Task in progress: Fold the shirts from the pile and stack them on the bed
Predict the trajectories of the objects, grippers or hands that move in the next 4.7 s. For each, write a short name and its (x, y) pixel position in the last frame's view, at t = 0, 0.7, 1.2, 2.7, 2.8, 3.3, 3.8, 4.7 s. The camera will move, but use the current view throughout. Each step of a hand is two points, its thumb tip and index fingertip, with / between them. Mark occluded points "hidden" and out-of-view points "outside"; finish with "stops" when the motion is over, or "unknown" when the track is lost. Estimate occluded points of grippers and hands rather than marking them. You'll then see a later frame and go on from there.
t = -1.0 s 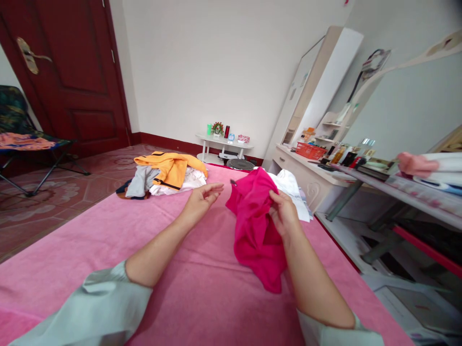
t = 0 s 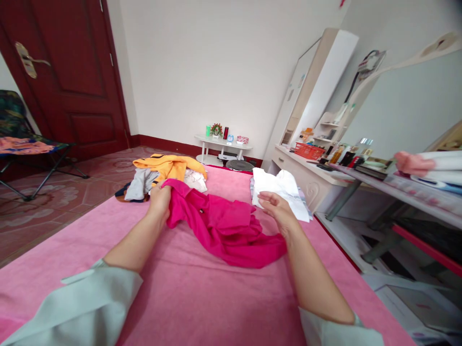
magenta T-shirt: (227, 228) (229, 220) (228, 227) (240, 207) (240, 207) (238, 205) (235, 212) (233, 199)
left hand: (176, 185)/(175, 181) (175, 186)/(175, 183) (187, 200)/(185, 194) (217, 228)/(223, 220) (220, 235)/(227, 223) (222, 235)/(229, 233) (202, 208)/(203, 207) (214, 216)/(212, 197)
right hand: (258, 203)/(259, 195) (277, 199)/(278, 199) (267, 205)/(273, 200) (251, 201)/(249, 197) (246, 203)/(243, 200) (260, 261)/(258, 226) unknown

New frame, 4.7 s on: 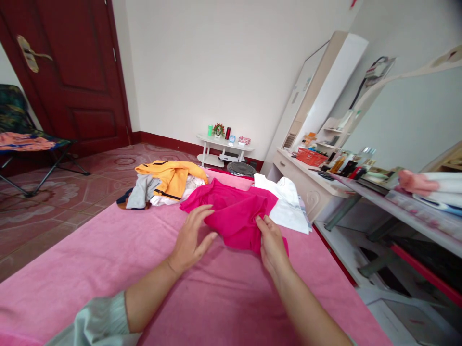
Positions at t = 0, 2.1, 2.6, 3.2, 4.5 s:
magenta T-shirt: (235, 216) (226, 282) (235, 259) (229, 247) (234, 248)
left hand: (216, 232)/(215, 213) (158, 303)/(168, 290) (195, 253)/(202, 252) (200, 201)/(199, 195) (199, 202)/(199, 192)
right hand: (255, 218)/(253, 218) (296, 325)/(303, 326) (292, 250)/(291, 249) (272, 205)/(274, 204) unknown

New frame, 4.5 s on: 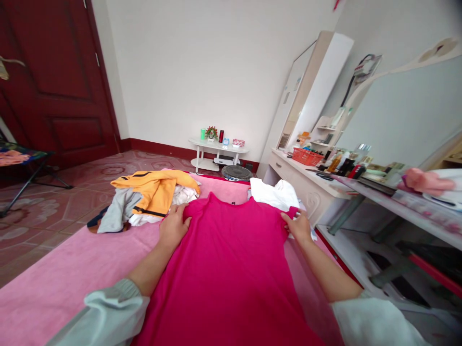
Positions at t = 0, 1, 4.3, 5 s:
magenta T-shirt: (231, 269) (229, 269) (225, 324) (231, 279)
left hand: (188, 217)/(189, 205) (188, 204)/(193, 199) outside/(179, 339) unknown

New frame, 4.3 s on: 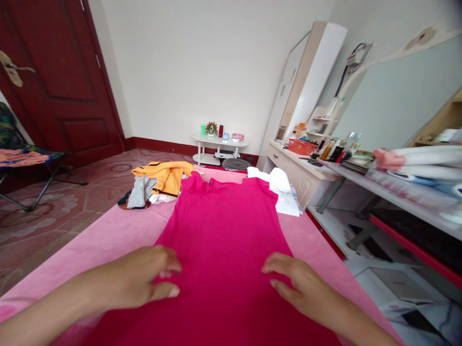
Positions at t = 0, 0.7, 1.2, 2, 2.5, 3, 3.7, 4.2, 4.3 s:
magenta T-shirt: (225, 255) (231, 241) (227, 232) (220, 232) (221, 229) (225, 232) (229, 229) (227, 232) (226, 239)
right hand: (275, 283)/(262, 273) (255, 221)/(259, 207) (226, 197)/(229, 190) (221, 210)/(223, 200) (221, 210)/(223, 201) (223, 210)/(227, 199) (248, 195)/(250, 188) (243, 209)/(241, 197) (241, 216)/(238, 205)

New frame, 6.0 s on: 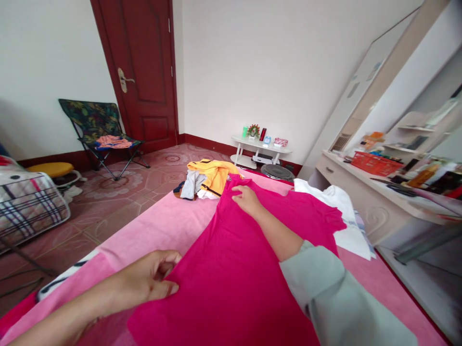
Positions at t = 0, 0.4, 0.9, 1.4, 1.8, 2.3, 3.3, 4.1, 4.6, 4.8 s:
magenta T-shirt: (245, 264) (240, 256) (277, 267) (284, 265) (285, 253) (285, 249) (282, 246) (280, 246) (284, 244) (285, 243)
left hand: (183, 290)/(184, 282) (196, 291)/(200, 286) (247, 306)/(251, 293) (275, 247)/(278, 235) (274, 247)/(272, 230) (274, 247)/(270, 230) unknown
right hand: (234, 198)/(231, 191) (225, 195)/(225, 189) (261, 186)/(261, 184) (278, 210)/(279, 205) (276, 195)/(287, 194) (258, 209)/(249, 209) (264, 191)/(265, 197) (262, 190)/(261, 191) (275, 195)/(278, 197) (284, 198)/(284, 195)

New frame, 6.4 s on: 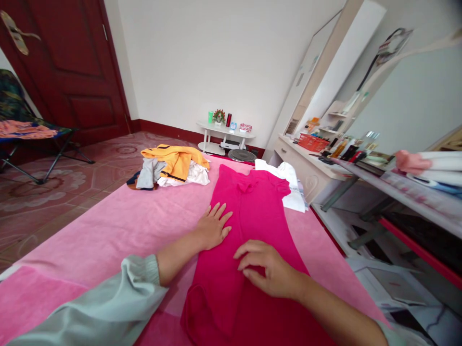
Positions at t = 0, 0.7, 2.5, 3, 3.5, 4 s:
magenta T-shirt: (253, 235) (256, 225) (238, 223) (235, 220) (232, 217) (235, 219)
left hand: (231, 227)/(232, 214) (244, 220)/(243, 206) (242, 182)/(237, 176) (237, 162)/(238, 163) (241, 185)/(241, 175) (238, 203)/(233, 190)
right hand: (250, 266)/(240, 269) (282, 187)/(282, 185) unknown

